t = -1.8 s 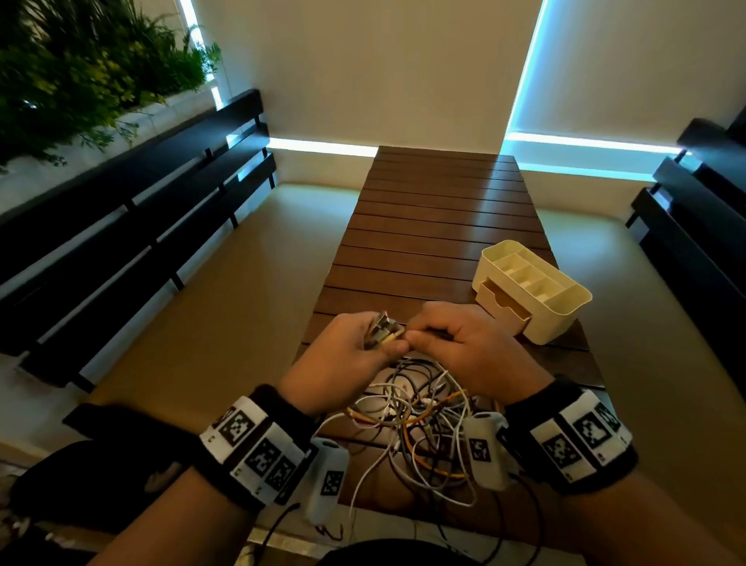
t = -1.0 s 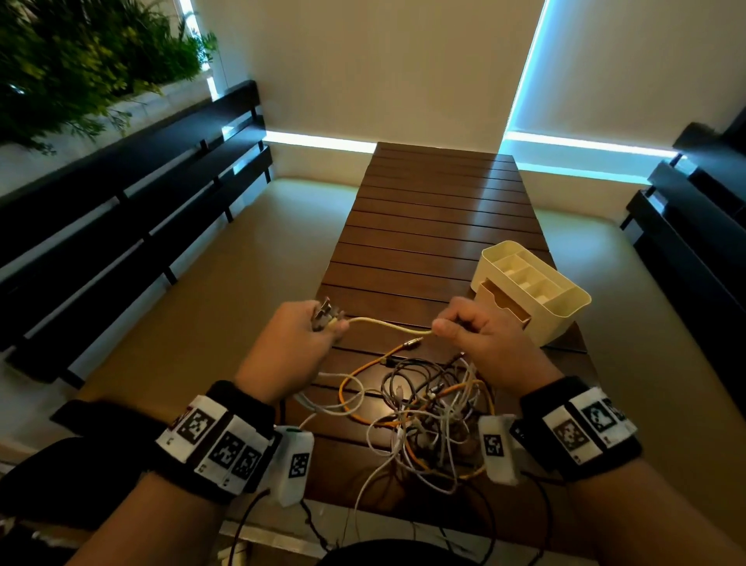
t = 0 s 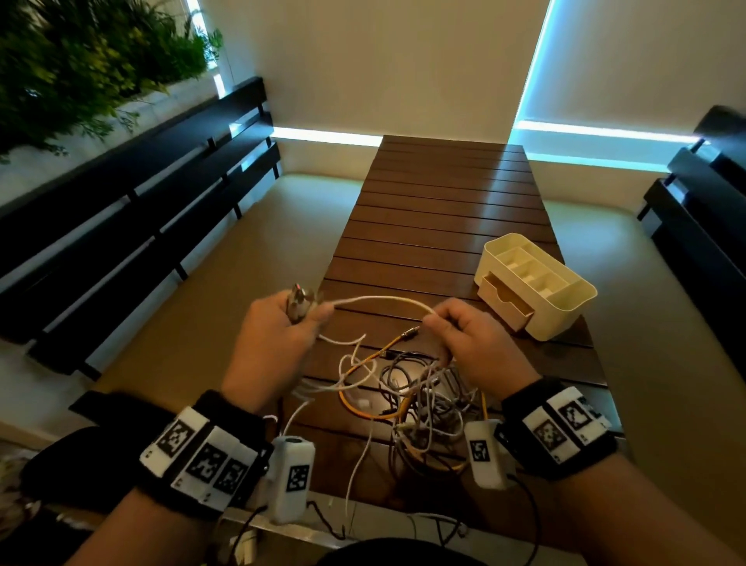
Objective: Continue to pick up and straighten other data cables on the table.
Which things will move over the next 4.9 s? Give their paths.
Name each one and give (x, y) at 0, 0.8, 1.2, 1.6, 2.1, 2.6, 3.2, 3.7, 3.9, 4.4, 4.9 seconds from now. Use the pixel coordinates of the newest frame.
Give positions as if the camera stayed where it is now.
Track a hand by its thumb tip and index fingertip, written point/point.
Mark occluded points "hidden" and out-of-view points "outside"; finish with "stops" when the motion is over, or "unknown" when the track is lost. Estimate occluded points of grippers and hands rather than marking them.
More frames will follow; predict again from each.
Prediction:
bundle of data cables: (298, 307) (352, 288) (319, 291) (363, 323) (355, 310) (263, 266) (285, 289) (291, 335) (301, 344) (241, 301) (215, 297)
left hand: (330, 304)/(309, 334) (380, 293)/(360, 315) (352, 293)/(328, 317) (393, 334)/(379, 348) (376, 316)/(363, 329) (293, 267)/(283, 287) (309, 294)/(298, 313) (326, 350)/(295, 366) (332, 363)/(303, 375) (267, 294)/(275, 309) (249, 289)/(265, 307)
right hand: (426, 317)/(423, 328) (395, 305)/(395, 317) (384, 308)/(378, 317) (405, 361)/(407, 343) (397, 340)/(399, 355) (448, 326)/(450, 335) (459, 307)/(450, 313) (359, 375)/(382, 352) (321, 382)/(334, 375) (358, 419)/(382, 425) (335, 406)/(325, 377)

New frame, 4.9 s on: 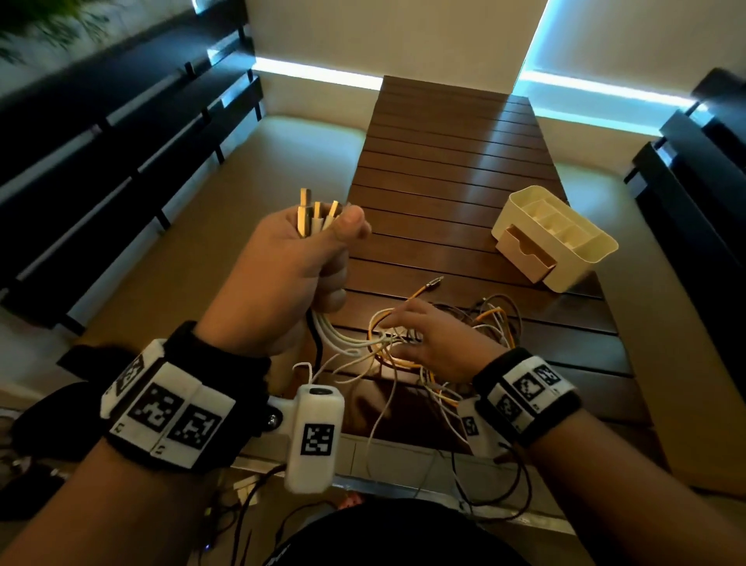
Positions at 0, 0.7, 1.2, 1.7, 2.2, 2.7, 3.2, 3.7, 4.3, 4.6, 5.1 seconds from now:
bundle of data cables: (312, 223) (311, 230) (337, 229) (392, 286) (383, 285) (368, 286) (351, 282) (372, 288) (383, 280) (402, 270) (401, 266)
grey-brown data cable: hidden hidden (526, 308) (526, 308) (526, 308) (526, 308) (526, 308) (526, 308) (516, 301) (517, 312) (535, 280)
tangle of white, black and orange cables: (452, 352) (452, 352) (452, 352) (452, 352) (452, 352) (452, 352) (452, 352) (464, 360) (497, 347) stops
left hand: (356, 214)/(365, 237) (350, 216)/(360, 239) (350, 224)/(375, 233) (408, 278)/(424, 286) (399, 277)/(407, 286) (386, 275)/(397, 283) (362, 272)/(379, 280) (360, 259)/(395, 278) (375, 252)/(401, 277) (401, 245)/(419, 271) (406, 253)/(421, 269)
right hand: (389, 351)/(375, 322) (409, 259)/(400, 254) (408, 406)/(413, 411) (423, 384)/(401, 380) (483, 390)/(506, 390) (424, 371)/(421, 370) (429, 359)/(437, 374) (456, 339)/(459, 339) (516, 304)/(514, 302) (514, 339)/(519, 334) (521, 276)/(527, 274)

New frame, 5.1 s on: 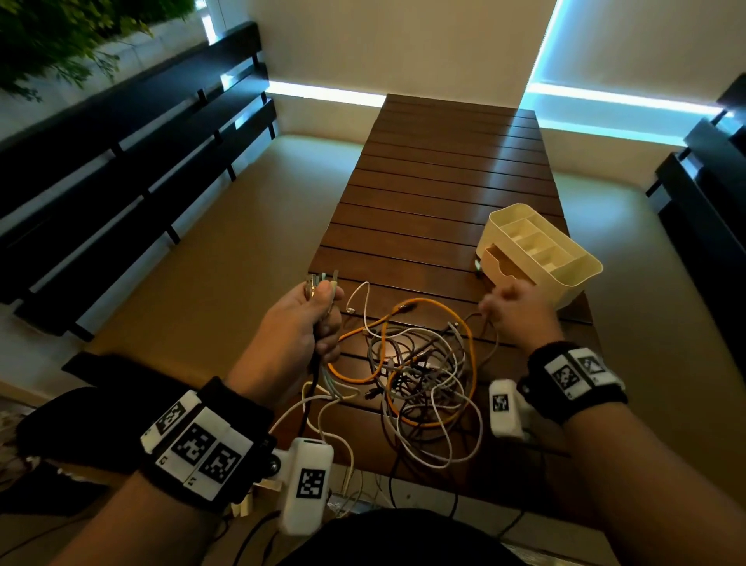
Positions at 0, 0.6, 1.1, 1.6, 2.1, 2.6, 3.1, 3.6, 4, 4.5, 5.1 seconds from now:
bundle of data cables: (321, 293) (329, 283) (334, 276) (332, 276) (292, 253) (323, 281) (343, 297) (297, 279) (347, 299) (338, 292) (289, 249)
grey-brown data cable: (491, 306) (392, 277) (361, 292) (354, 313) (343, 314) (371, 306) (368, 284) (354, 293) (375, 308) (376, 299) (361, 268)
left hand: (325, 280)/(343, 296) (341, 278)/(352, 291) (348, 268)/(362, 279) (351, 273)/(359, 283) (297, 239)/(320, 257) (362, 291)/(357, 284) (374, 298)/(360, 317) (322, 270)/(313, 295) (372, 303)/(350, 326) (354, 293)/(348, 304) (324, 244)/(313, 277)
right hand: (483, 300)/(488, 298) (403, 285)/(397, 270) (375, 303)/(365, 290) (365, 317)/(360, 307) (362, 336)/(364, 340) (390, 301)/(390, 307) (384, 304)/(384, 304) (400, 308)/(402, 318) (389, 301)/(387, 305) (400, 315)/(404, 326) (410, 307)/(406, 320)

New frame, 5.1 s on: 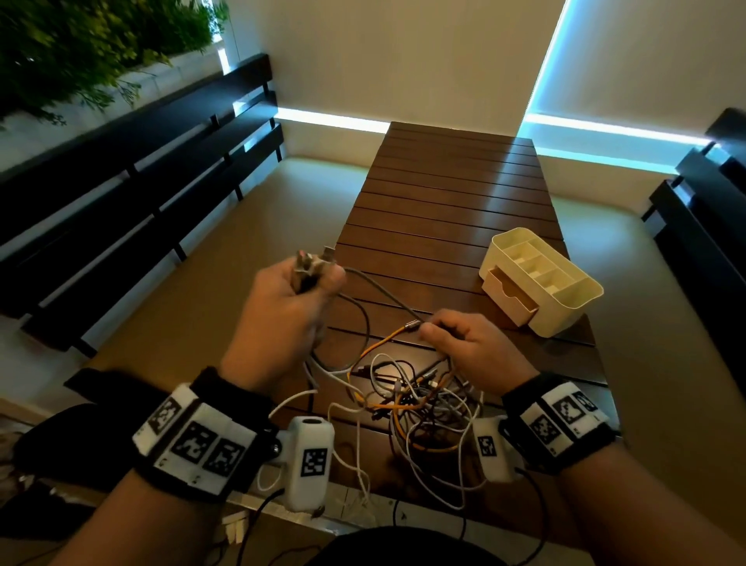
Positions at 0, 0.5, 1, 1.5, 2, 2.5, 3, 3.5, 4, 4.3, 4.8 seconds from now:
bundle of data cables: (310, 271) (324, 288) (305, 266) (357, 300) (269, 248) (328, 290) (312, 246) (311, 294) (301, 277) (378, 289) (313, 258)
grey-brown data cable: (379, 289) (383, 307) (377, 289) (384, 310) (363, 261) (379, 305) (384, 284) (372, 241) (374, 253) (401, 299) (374, 248)
tangle of white, black and orange cables: (423, 404) (423, 404) (423, 404) (423, 404) (423, 404) (423, 404) (423, 404) (426, 375) (421, 381) stops
left hand: (343, 266)/(332, 297) (345, 283)/(351, 289) (339, 263)/(321, 297) (376, 302)/(381, 293) (300, 239)/(293, 274) (348, 286)/(347, 289) (353, 245)/(346, 271) (333, 299)/(307, 322) (322, 273)/(320, 291) (388, 296)/(400, 273) (341, 250)/(329, 283)
right hand: (421, 327)/(416, 339) (417, 325)/(421, 336) (426, 318)/(417, 340) (399, 303)/(397, 311) (431, 307)/(421, 330) (414, 309)/(410, 319) (421, 331)/(418, 349) (426, 279)/(421, 288) (436, 284)/(427, 283) (407, 306)/(395, 301) (424, 337)/(415, 329)

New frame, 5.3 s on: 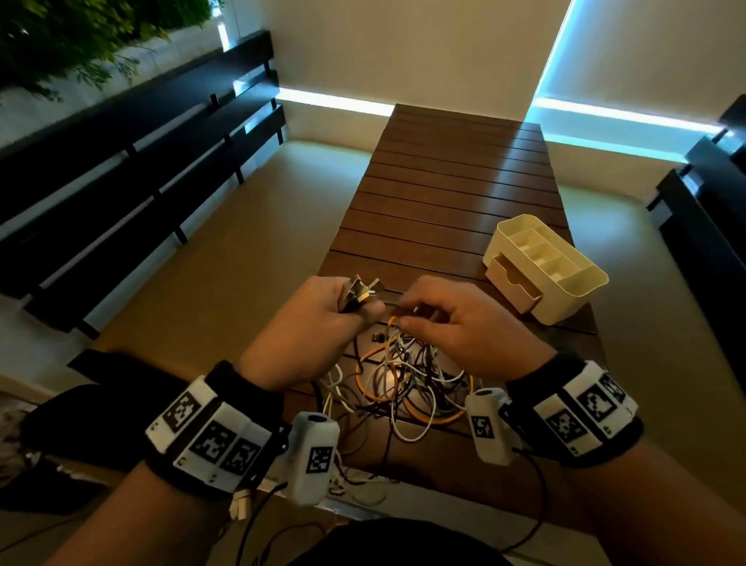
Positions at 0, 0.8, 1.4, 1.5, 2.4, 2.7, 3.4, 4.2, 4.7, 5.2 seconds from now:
bundle of data cables: (357, 295) (324, 295) (326, 296) (322, 296) (294, 312) (272, 313) (215, 296) (199, 291) (204, 285) (215, 291)
grey-brown data cable: (394, 306) (379, 296) (383, 299) (382, 301) (366, 421) (369, 433) (301, 434) (276, 403) stops
tangle of white, black and orange cables: (414, 373) (414, 383) (412, 377) (412, 377) (412, 377) (412, 377) (412, 377) (399, 362) (396, 368) (396, 368)
left hand: (381, 304)/(353, 324) (353, 301)/(343, 322) (356, 300)/(346, 318) (352, 303)/(342, 320) (321, 320)/(324, 331) (298, 315)/(306, 329) (240, 293)/(252, 308) (225, 290)/(238, 303) (228, 284)/(243, 298) (239, 290)/(249, 305)
right hand: (400, 319)/(389, 308) (395, 351)/(407, 312) (385, 362)/(387, 360) (381, 367)/(385, 365) (378, 433)/(377, 421) (393, 460)/(396, 456) (340, 408)/(334, 401) (373, 341)/(374, 344) (342, 426)/(350, 418) (316, 459)/(310, 440)

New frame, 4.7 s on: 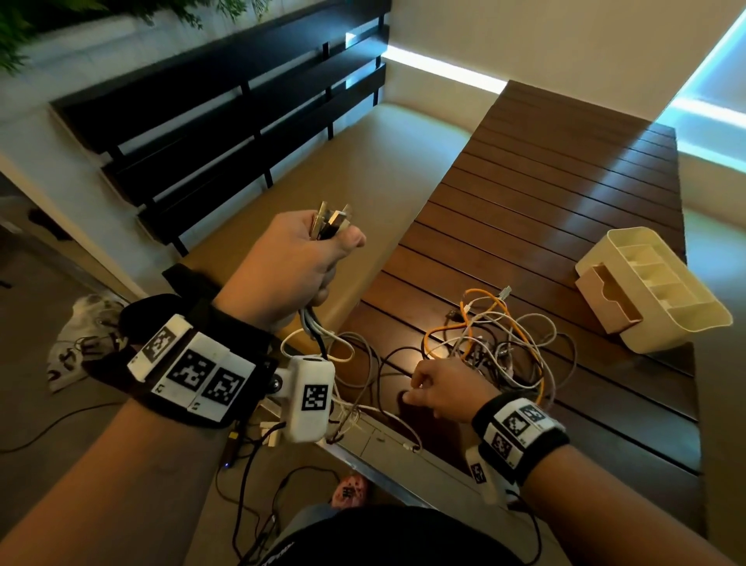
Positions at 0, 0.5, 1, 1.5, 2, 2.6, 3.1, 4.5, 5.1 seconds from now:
bundle of data cables: (330, 225) (337, 233) (363, 280) (377, 306) (315, 262) (344, 267) (323, 318) (387, 261) (403, 250)
grey-brown data cable: (369, 354) (367, 355) (359, 347) (374, 368) (362, 353) (368, 370) (354, 372) hidden hidden
tangle of white, black and orange cables: (495, 351) (495, 351) (495, 351) (495, 351) (495, 351) (495, 351) (482, 358) (476, 347) (477, 342)
left hand: (353, 229)/(359, 246) (362, 237)/(362, 254) (390, 289)/(374, 299) (393, 316)/(378, 328) (342, 260)/(345, 273) (373, 280)/(371, 291) (356, 337)/(335, 352) (403, 251)/(413, 276) (424, 238)/(424, 267)
right hand: (404, 392)/(412, 387) (373, 415)/(368, 396) (392, 345)/(396, 342) (418, 336)/(422, 333) (408, 380)/(417, 372) (395, 372)/(392, 356) (444, 331)/(449, 328) (455, 312)/(453, 313) (446, 311)/(448, 307)

